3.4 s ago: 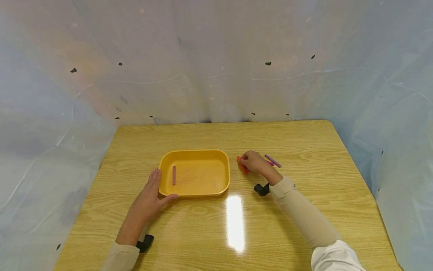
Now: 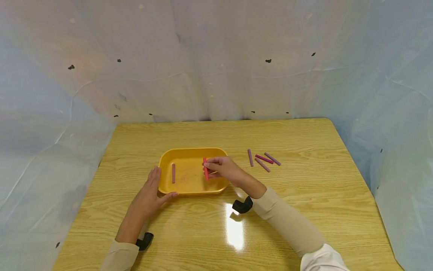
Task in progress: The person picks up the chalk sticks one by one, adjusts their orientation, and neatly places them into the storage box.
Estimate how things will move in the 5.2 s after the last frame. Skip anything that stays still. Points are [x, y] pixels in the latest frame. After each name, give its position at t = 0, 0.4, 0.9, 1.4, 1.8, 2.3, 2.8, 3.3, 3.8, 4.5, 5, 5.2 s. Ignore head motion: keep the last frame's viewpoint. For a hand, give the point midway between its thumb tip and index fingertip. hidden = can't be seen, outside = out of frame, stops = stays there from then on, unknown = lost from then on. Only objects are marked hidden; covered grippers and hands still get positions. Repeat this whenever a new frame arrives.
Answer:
red chalk stick: [206, 169] [200, 169] [194, 169] [188, 169] [183, 169] [180, 168] [181, 169] [182, 173] [181, 174] stops
right hand: [201, 166] [195, 167] [188, 166] [182, 165] [178, 165] [176, 164] [177, 166] [178, 170] stops

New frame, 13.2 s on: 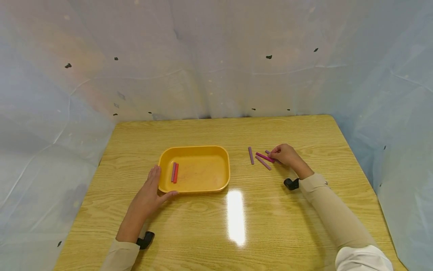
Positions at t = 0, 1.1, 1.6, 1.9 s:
purple chalk stick: [272, 156] [275, 154] [277, 150] [274, 147]
right hand: [269, 157] [271, 152] [274, 146] [272, 145]

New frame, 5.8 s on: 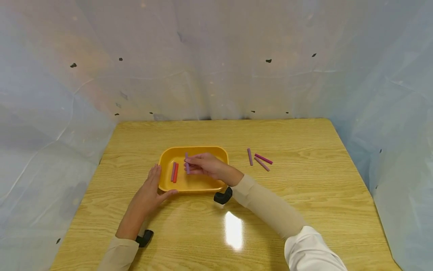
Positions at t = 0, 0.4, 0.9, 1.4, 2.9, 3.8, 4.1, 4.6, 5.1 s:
purple chalk stick: [187, 163] [187, 166] [184, 170] [182, 173] [181, 174] stops
right hand: [183, 162] [182, 164] [180, 168] [177, 171] [177, 172] [177, 172] [177, 171] [176, 167] [184, 160]

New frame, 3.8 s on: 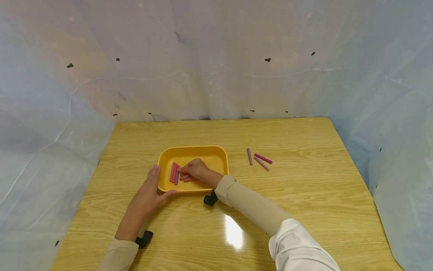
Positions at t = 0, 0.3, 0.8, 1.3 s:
right hand: [176, 172] [176, 172] [175, 167] [183, 160]

